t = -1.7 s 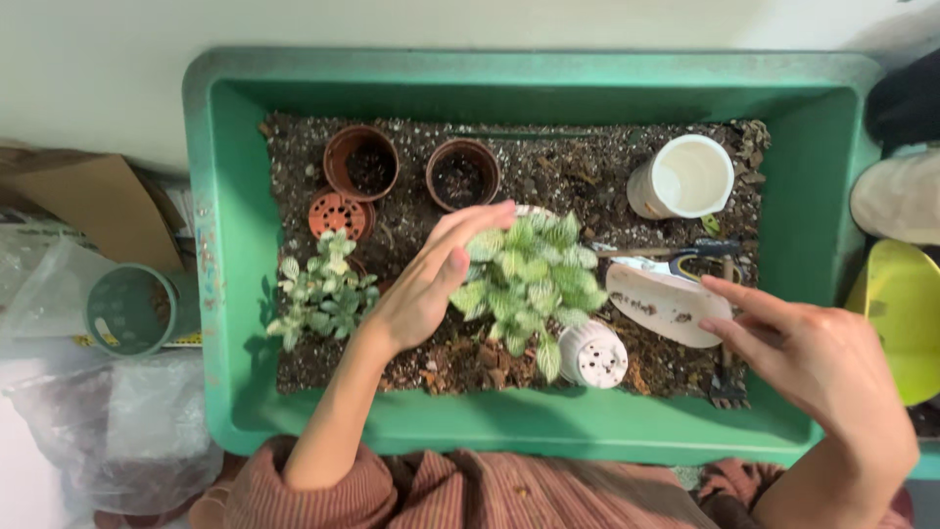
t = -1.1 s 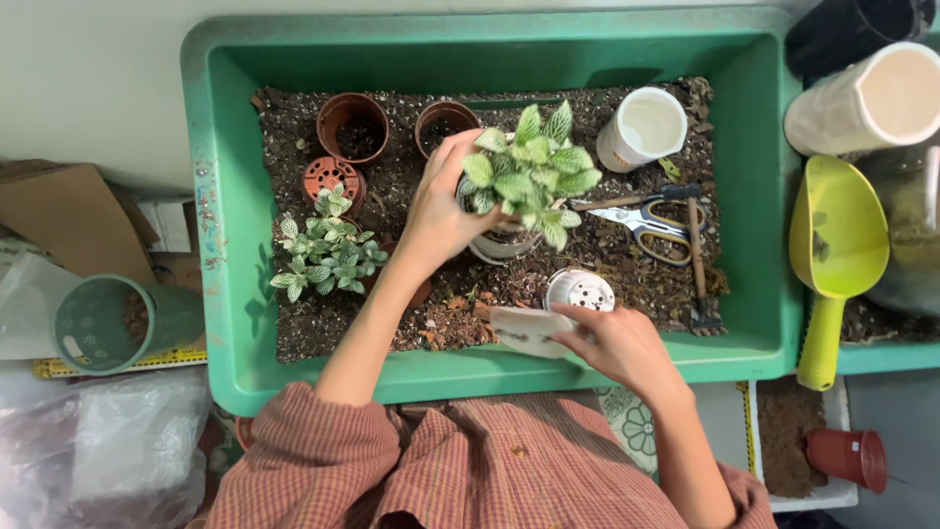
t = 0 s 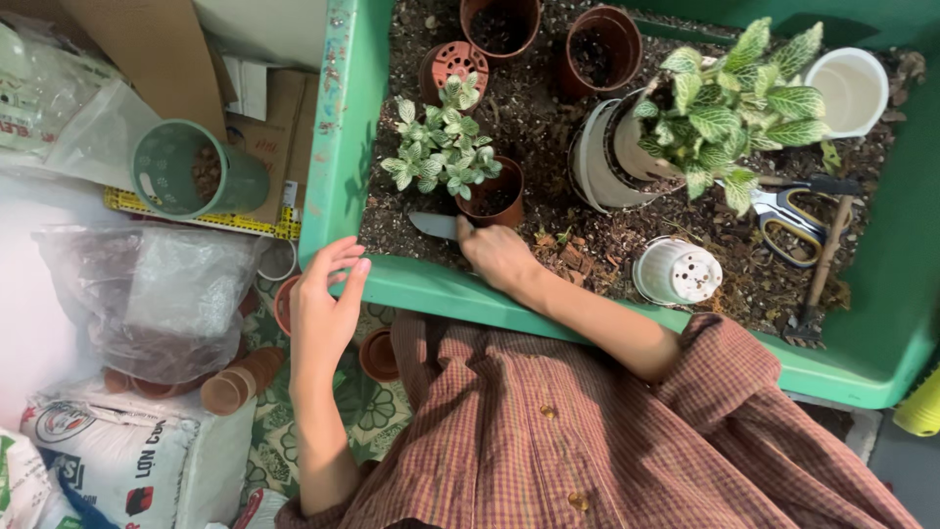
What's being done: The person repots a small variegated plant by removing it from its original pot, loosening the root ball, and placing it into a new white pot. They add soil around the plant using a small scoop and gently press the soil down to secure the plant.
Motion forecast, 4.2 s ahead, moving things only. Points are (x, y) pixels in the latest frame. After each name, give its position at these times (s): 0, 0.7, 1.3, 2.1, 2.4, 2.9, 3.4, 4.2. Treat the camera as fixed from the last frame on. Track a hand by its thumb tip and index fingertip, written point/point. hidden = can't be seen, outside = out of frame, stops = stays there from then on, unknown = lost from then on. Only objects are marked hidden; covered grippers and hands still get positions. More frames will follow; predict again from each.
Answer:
small translucent plastic scoop: (441, 226) (481, 236) (596, 270) (836, 325) (837, 332) (865, 313) (757, 288) (816, 246)
variegated plant in white pot: (705, 121) (705, 121) (705, 121) (705, 121) (705, 121) (705, 121) (705, 121) (749, 97)
left hand: (363, 263)/(353, 238) (452, 255)/(454, 216) (567, 251)/(566, 234) (915, 264)/(912, 255) outside (810, 249)/(827, 240) (658, 151)/(699, 156) (723, 133)/(742, 132)
right hand: (484, 245)/(467, 211) (518, 246)/(504, 227) (624, 279)/(617, 252) (847, 352)/(840, 329) (839, 353)/(837, 329) (874, 333)/(883, 302) (770, 314)/(783, 286) (817, 275)/(842, 240)

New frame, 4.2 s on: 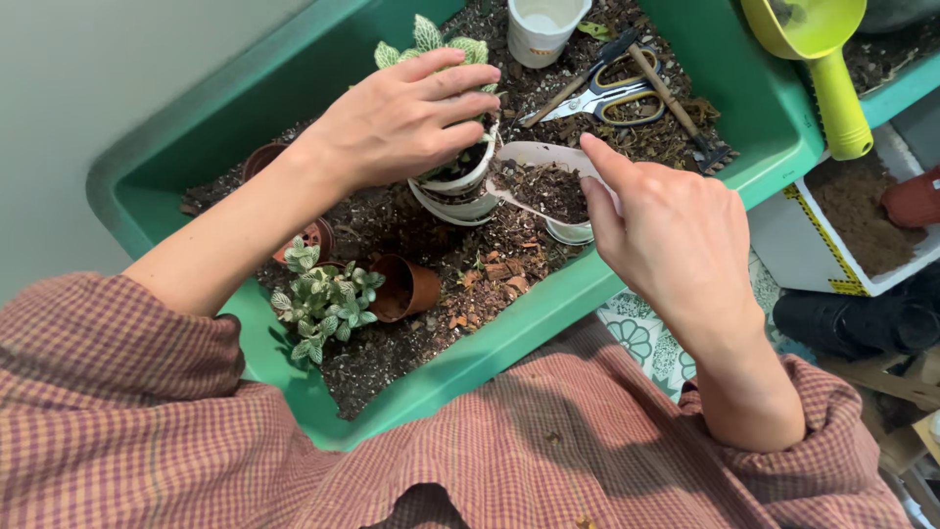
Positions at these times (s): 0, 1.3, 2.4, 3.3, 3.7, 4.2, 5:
small translucent plastic scoop: (543, 182) (565, 198) (514, 195) (498, 263) (487, 253) stops
variegated plant in white pot: (444, 103) (446, 110) (465, 86) (468, 96) (431, 118) (435, 123) (453, 147)
left hand: (455, 137)/(465, 126) (448, 221)/(471, 210) (447, 143)/(461, 135) (448, 164)/(465, 152) (425, 203)/(398, 193) (450, 166)/(409, 170) (455, 205)/(434, 182)
right hand: (591, 183)/(586, 143) (613, 203)/(615, 154) (510, 242)/(565, 158) (505, 298)/(512, 228) (512, 231)/(504, 190) (491, 172)/(496, 109) (500, 172)/(476, 148)

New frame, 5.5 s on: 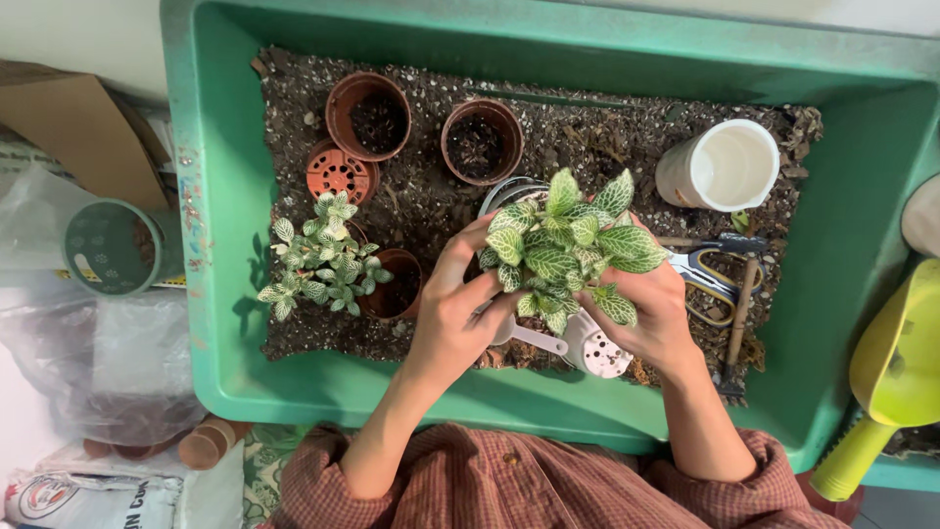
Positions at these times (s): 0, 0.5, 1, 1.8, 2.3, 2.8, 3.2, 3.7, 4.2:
variegated plant in white pot: (567, 251) (572, 244) (574, 251) (582, 248) (579, 244) (563, 256) (554, 266) stops
left hand: (520, 294)/(509, 273) (531, 286)/(521, 266) (553, 289)/(508, 283) (554, 278)/(533, 268) (561, 273)/(537, 264) (546, 318)/(517, 286) (512, 324)/(490, 292) (473, 300)/(444, 273) (468, 298)/(449, 275)
right hand: (578, 294)/(594, 278) (589, 282)/(603, 274) (588, 286)/(598, 281) (593, 273)/(606, 266) (597, 277)/(600, 273) (590, 298)/(596, 275) (611, 313)/(605, 296) (648, 294)/(666, 277) (614, 289)/(650, 263)

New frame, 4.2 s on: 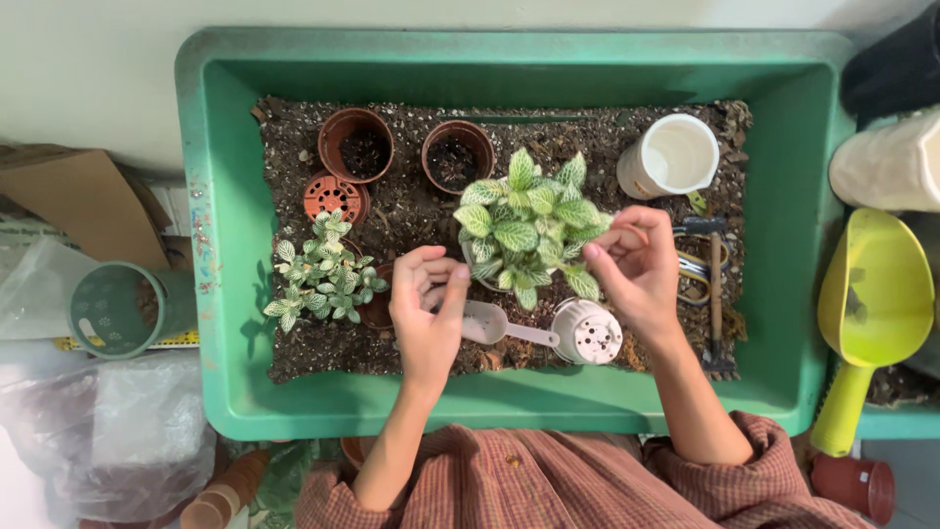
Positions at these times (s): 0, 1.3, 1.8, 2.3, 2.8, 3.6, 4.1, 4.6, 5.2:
variegated plant in white pot: (529, 226) (529, 226) (529, 226) (529, 214) (532, 208) (525, 225) (519, 240) (531, 214) (571, 200)
left hand: (463, 270)/(443, 253) (474, 247)/(474, 238) (455, 255)/(450, 233) (471, 254)/(504, 238) (431, 256)/(429, 236) (534, 277)/(468, 233) (477, 180)/(526, 180) (480, 131)/(532, 143) (524, 265)/(510, 169)
right hand: (591, 250)/(618, 221) (582, 325)/(577, 313) (577, 316)/(573, 303) (602, 283)/(597, 271) (626, 249)/(623, 238) (549, 269)/(552, 234) (521, 336)/(539, 299) (533, 310)/(533, 288) (519, 267)/(550, 202)

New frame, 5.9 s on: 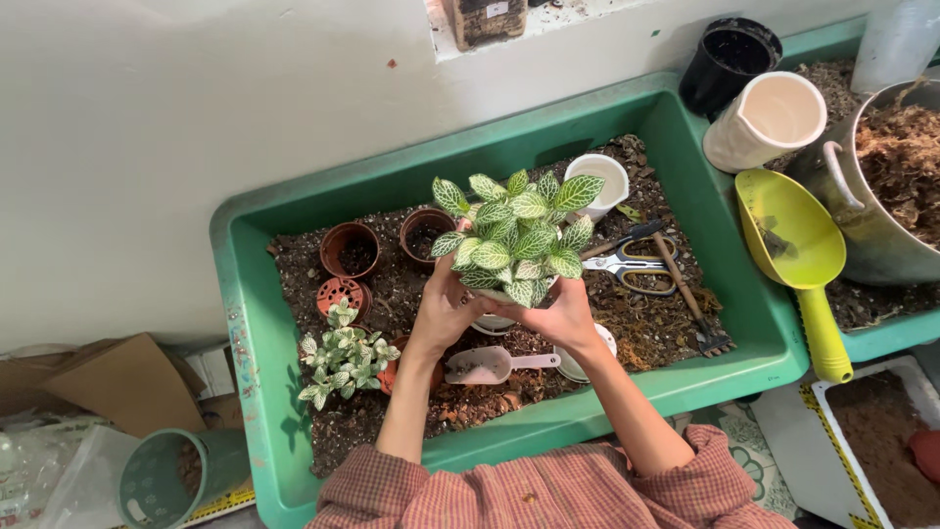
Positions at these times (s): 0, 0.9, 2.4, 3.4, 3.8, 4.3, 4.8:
variegated plant in white pot: (514, 238) (528, 175) (563, 213) (589, 370) (532, 293) (516, 263) (499, 237)
left hand: (494, 305)/(477, 242) (521, 244)/(482, 187) (560, 317)/(509, 255) (552, 368)/(539, 304) (548, 351)/(492, 261) (531, 324)/(463, 221) (512, 314)/(429, 217)
right hand: (496, 309)/(505, 264) (528, 258)/(545, 201) (582, 261)/(571, 218) (629, 273)/(580, 258) (546, 259)/(502, 259) (524, 256)/(488, 254) (538, 239)/(487, 240)

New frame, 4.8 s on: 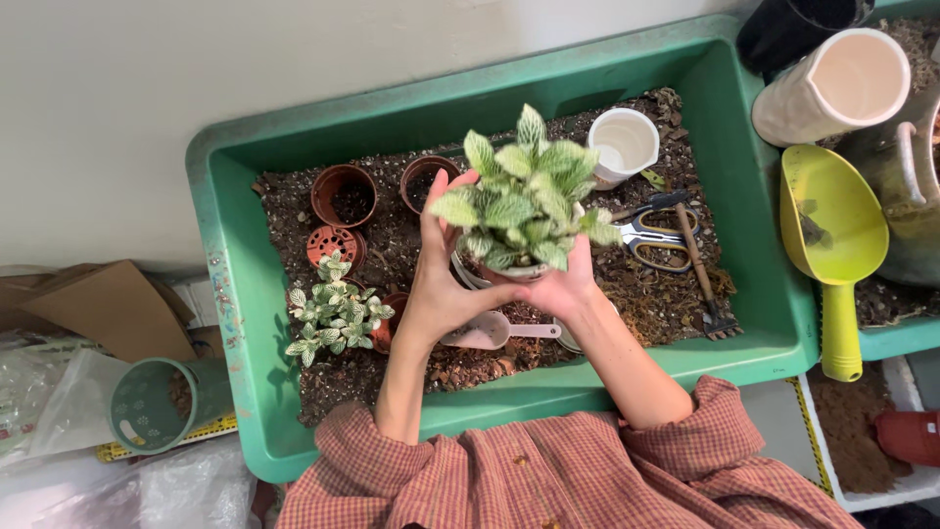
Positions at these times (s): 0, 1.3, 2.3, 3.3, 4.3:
variegated plant in white pot: (520, 206) (525, 199) (499, 231) stops
left hand: (528, 299)/(442, 176) (542, 270)/(471, 195) (523, 281)/(467, 214) (500, 284)/(475, 233) (495, 292)/(453, 262)
right hand: (562, 207)/(503, 201) (548, 201)/(493, 200) (551, 253)/(556, 243) (494, 314)/(486, 271) (559, 269)/(561, 230)

